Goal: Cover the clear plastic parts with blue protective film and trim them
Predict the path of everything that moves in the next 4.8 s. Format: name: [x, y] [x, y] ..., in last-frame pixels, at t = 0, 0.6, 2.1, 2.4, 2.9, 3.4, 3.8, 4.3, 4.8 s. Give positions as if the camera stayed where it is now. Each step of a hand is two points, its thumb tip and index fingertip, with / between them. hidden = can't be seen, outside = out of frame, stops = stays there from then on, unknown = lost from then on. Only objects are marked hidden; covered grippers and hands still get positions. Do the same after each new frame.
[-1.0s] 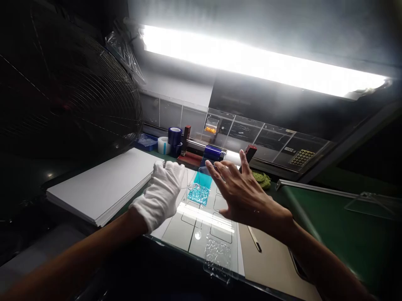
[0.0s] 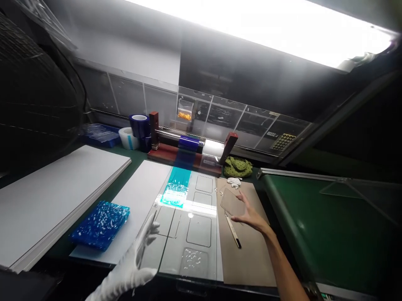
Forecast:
craft knife with pale handle: [233, 231] [233, 231] outside outside [237, 242] [239, 238] stops
clear plastic plate: [144, 238] [150, 250] outside outside [147, 286] [175, 278] [200, 232] stops
right hand: [231, 218]/[239, 190] [228, 205]/[232, 195] outside outside [231, 243]/[230, 236] outside/[181, 244] [197, 250]/[203, 216] [200, 242]/[201, 214] [219, 206]/[221, 195]

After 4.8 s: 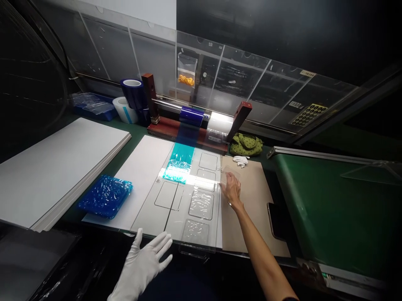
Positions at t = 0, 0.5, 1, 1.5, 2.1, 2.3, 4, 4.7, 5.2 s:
craft knife with pale handle: [240, 213] [240, 213] [240, 213] [240, 213] [240, 213] [240, 213] [240, 213] [210, 240] [184, 278]
clear plastic plate: [231, 176] [229, 172] [188, 243] [156, 263] [162, 263] [169, 258] [166, 238] [160, 271] outside
left hand: [145, 233]/[165, 234] [143, 237]/[165, 231] [191, 278]/[178, 212] [170, 273]/[173, 225] [171, 268]/[176, 229] [177, 262]/[177, 226] [180, 274]/[179, 225] [165, 295]/[165, 229] outside/[168, 256]
right hand: [222, 184]/[225, 173] [230, 166]/[227, 167] [211, 228]/[207, 230] [182, 235]/[176, 239] [184, 237]/[178, 244] [183, 230]/[179, 240] [258, 241]/[254, 241] [211, 245]/[200, 246] outside

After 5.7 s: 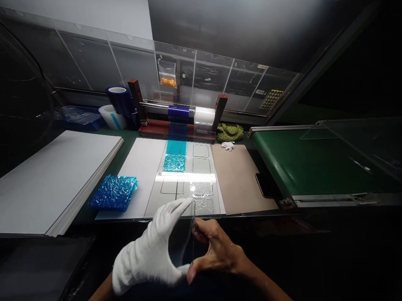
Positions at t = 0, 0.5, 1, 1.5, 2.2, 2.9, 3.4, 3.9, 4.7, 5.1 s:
craft knife with pale handle: [199, 229] [201, 216] [236, 192] stops
clear plastic plate: [184, 238] [183, 221] [173, 199] [189, 189] [203, 164] stops
plastic plate with blue film: [174, 163] [174, 163] [174, 163] [174, 163] [174, 163] [174, 163] [174, 163] [172, 166] [161, 222] [163, 206]
left hand: [195, 267]/[190, 199] [191, 241]/[180, 191] [183, 209]/[163, 184] unknown
right hand: [183, 293]/[203, 241] [193, 244]/[200, 216] [219, 196]/[223, 178] [189, 210]/[194, 182] [208, 171]/[208, 152] [206, 171]/[208, 151] [216, 189]/[219, 172] [206, 171]/[206, 166] [171, 231]/[176, 240] [175, 229]/[177, 239]

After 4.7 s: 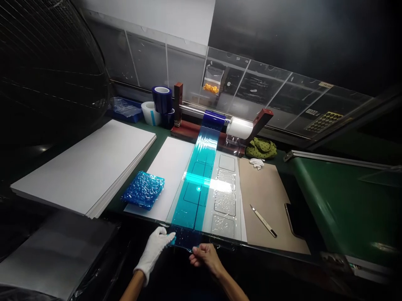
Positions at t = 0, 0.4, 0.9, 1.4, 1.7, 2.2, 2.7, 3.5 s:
craft knife with pale handle: [264, 221] [264, 221] [266, 219] [233, 215] [226, 212] [261, 226] [270, 241] [262, 246]
clear plastic plate with clear film: [223, 226] [223, 226] [223, 226] [223, 226] [223, 226] [223, 226] [226, 227] [194, 185]
plastic plate with blue film: [183, 234] [186, 216] stops
left hand: [175, 233]/[163, 239] [171, 230]/[166, 236] [193, 224]/[192, 220] unknown
right hand: [193, 247]/[194, 256] [196, 245]/[194, 254] [263, 213]/[261, 214] [229, 212]/[224, 213] [222, 209]/[219, 212] [254, 222]/[251, 226] [263, 233]/[258, 234] [258, 240]/[254, 240]

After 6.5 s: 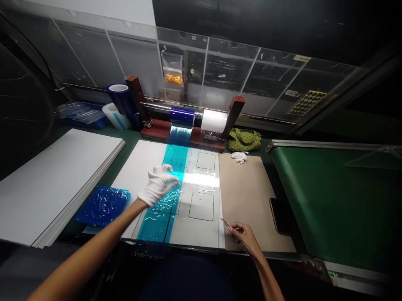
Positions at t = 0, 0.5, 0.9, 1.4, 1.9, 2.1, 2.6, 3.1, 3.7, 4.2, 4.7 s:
craft knife with pale handle: [234, 232] [231, 240] [223, 235] [163, 222] [155, 220] [175, 224] [198, 231] [191, 229] [172, 193] [162, 185] [185, 191]
clear plastic plate: [173, 178] [172, 164] [171, 175] stops
plastic plate with blue film: [155, 230] [155, 230] [155, 230] [155, 230] [155, 230] [155, 230] [144, 234] [101, 204] stops
left hand: [179, 182]/[177, 182] [171, 166]/[167, 165] unknown
right hand: [229, 228]/[227, 229] [228, 239]/[228, 242] [222, 237]/[220, 230] [169, 218]/[159, 213] [159, 216]/[152, 214] [178, 219]/[168, 216] [206, 229]/[194, 221] [201, 227]/[191, 218] [180, 193]/[170, 189] [166, 185]/[160, 185] [187, 191]/[180, 190]

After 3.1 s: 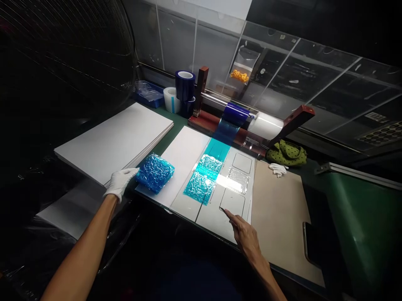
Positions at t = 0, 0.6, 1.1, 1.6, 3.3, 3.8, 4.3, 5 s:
craft knife with pale handle: [234, 220] [218, 182] [210, 172] [229, 184] [223, 206] [230, 205] [203, 174] [257, 221]
clear plastic plate with clear film: [199, 187] [199, 187] [199, 187] [199, 187] [198, 189] [194, 192] [194, 195] [154, 172]
left hand: [141, 170]/[140, 168] [194, 185]/[192, 178] [195, 184]/[190, 177] [195, 183]/[192, 176] [193, 202]/[195, 203] [187, 195]/[185, 201] [188, 196]/[184, 206] [147, 178]/[145, 180]
right hand: [236, 222]/[226, 210] [218, 184]/[208, 177] [205, 173]/[198, 171] [223, 185]/[215, 181] [219, 208]/[214, 206] [227, 204]/[223, 200] [196, 171]/[198, 171] [258, 219]/[258, 216]

